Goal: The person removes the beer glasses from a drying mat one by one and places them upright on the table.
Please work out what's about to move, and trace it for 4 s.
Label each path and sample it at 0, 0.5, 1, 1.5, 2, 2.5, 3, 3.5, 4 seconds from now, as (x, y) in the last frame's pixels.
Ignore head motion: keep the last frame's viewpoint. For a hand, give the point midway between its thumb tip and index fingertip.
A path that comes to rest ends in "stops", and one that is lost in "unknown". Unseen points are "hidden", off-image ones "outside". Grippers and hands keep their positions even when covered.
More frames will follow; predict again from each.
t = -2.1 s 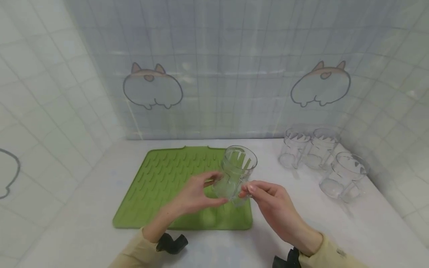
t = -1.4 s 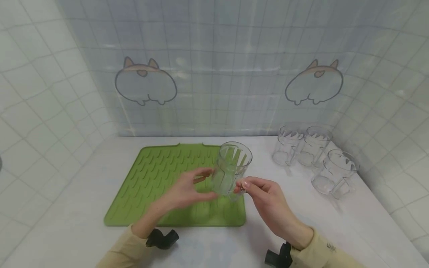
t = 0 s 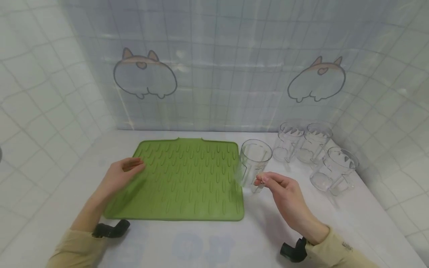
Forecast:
clear glass beer mug: (253, 164) (262, 163) (272, 164) (285, 163) (296, 164) (301, 166) (302, 168) (303, 168) hidden
left hand: (134, 162) (120, 163) (114, 165) (116, 165) stops
right hand: (255, 179) (264, 177) (274, 176) (287, 175) (299, 176) (304, 178) (306, 180) (308, 181) unknown

